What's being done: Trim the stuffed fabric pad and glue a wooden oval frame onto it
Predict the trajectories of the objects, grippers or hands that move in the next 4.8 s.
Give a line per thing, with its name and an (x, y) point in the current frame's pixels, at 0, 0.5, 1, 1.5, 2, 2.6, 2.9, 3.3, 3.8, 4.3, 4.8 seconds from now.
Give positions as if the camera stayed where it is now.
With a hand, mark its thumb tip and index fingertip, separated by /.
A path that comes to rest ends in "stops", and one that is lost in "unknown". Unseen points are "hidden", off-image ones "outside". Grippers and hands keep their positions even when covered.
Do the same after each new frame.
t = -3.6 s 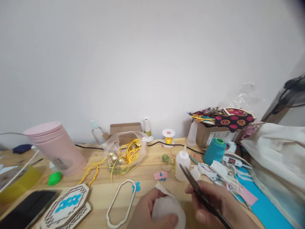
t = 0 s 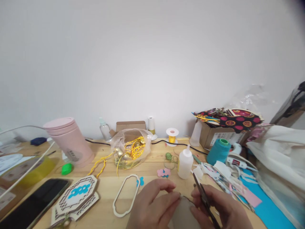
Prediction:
black metal scissors: hidden hidden (208, 200) (203, 189) (208, 196) (203, 194) (201, 194) (202, 194) (203, 192) (197, 192) (198, 193)
left hand: (173, 200)/(179, 196) (173, 201)/(180, 196) (175, 204)/(186, 198) (179, 203)/(190, 196) (179, 204)/(173, 198) (179, 206)/(167, 176) (179, 207)/(168, 176) (179, 204)/(167, 176) (178, 200)/(169, 176) (179, 201)/(171, 195) (176, 195)/(175, 191)

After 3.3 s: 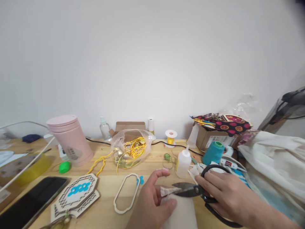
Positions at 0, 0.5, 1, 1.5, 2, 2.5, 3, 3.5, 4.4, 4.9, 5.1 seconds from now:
black metal scissors: (199, 190) (200, 189) (195, 188) (197, 189) (195, 192) (189, 194) (190, 195) (190, 195) (190, 198) (191, 198) (194, 194)
white stuffed fabric pad: (181, 212) (179, 210) (180, 210) (181, 210) (172, 206) (167, 206) (167, 206) (167, 207) (171, 209) (169, 205) (168, 204)
left hand: (179, 199)/(168, 174) (179, 195)/(169, 174) (180, 195)/(172, 190) (177, 191)/(176, 187) (175, 187)/(172, 190) (174, 187)/(173, 194) (173, 185)/(173, 193) (172, 187)/(172, 197) (176, 192)/(172, 209) unknown
right hand: (212, 192)/(197, 184) (212, 190)/(198, 186) (184, 195)/(181, 186) (183, 196)/(183, 187) (186, 209)/(186, 195) (188, 209)/(185, 194) (188, 211)/(185, 194) (187, 208)/(185, 195) (190, 211)/(187, 204) (192, 211)/(187, 202) (193, 206)/(188, 197)

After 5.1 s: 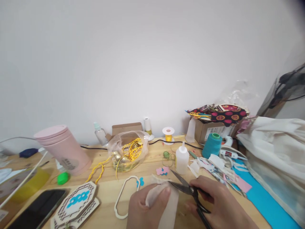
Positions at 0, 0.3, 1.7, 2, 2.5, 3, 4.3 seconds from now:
black metal scissors: (193, 191) (193, 191) (197, 195) (197, 197) (210, 215) (232, 202) (199, 211)
white stuffed fabric pad: (166, 205) (164, 204) (180, 214) (180, 220) outside (214, 227) outside
right hand: (193, 204)/(188, 194) (189, 204)/(186, 195) (183, 207)/(181, 192) (185, 214)/(181, 191) outside/(186, 204) outside/(205, 193) outside/(180, 192)

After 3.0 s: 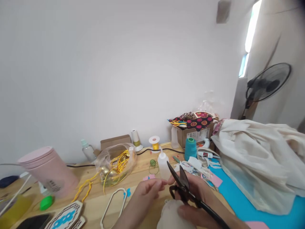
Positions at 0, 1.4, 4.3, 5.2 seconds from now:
black metal scissors: (188, 194) (172, 209) hidden (186, 185)
white stuffed fabric pad: (173, 216) (165, 227) hidden (170, 199)
right hand: (181, 218)/(170, 190) outside/(159, 196) unknown

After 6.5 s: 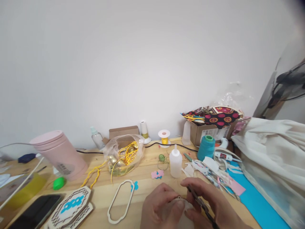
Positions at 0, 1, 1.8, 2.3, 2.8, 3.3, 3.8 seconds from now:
black metal scissors: (202, 205) (206, 192) (201, 203) (202, 192) (200, 196) (202, 180) (204, 177)
white stuffed fabric pad: (182, 215) (185, 215) (184, 220) (185, 219) (183, 220) (188, 215) (186, 208)
left hand: (182, 201)/(186, 208) (175, 187)/(185, 193) (168, 184)/(171, 190) (168, 181)/(167, 178) (167, 184)/(170, 191) (163, 177)/(164, 175) (176, 190)/(179, 188)
right hand: (189, 208)/(183, 185) (190, 201)/(185, 176) (189, 207)/(183, 182) (191, 203)/(184, 176) (189, 205)/(181, 178) (191, 193)/(186, 171) (190, 184)/(189, 169)

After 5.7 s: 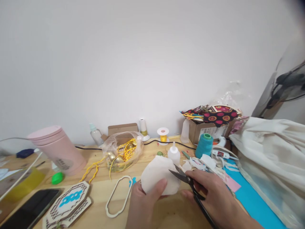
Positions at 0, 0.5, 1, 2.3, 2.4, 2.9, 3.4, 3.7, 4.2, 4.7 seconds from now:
white stuffed fabric pad: (161, 176) (165, 178) (167, 179) (162, 178) (161, 178) (162, 178) stops
left hand: (165, 177)/(166, 175) (171, 180)/(171, 176) (175, 183)/(176, 179) (166, 176)/(161, 164) (165, 175)/(160, 163) (166, 175)/(161, 164) (166, 176)/(163, 166) (166, 177)/(162, 168) stops
right hand: (183, 191)/(185, 184) (187, 186)/(185, 175) (187, 186)/(186, 172) (189, 191)/(186, 178) (189, 191)/(187, 179) (189, 191)/(188, 181) (190, 188)/(189, 181) (191, 188)/(190, 182) (190, 191)/(190, 187) (189, 211)/(188, 187)

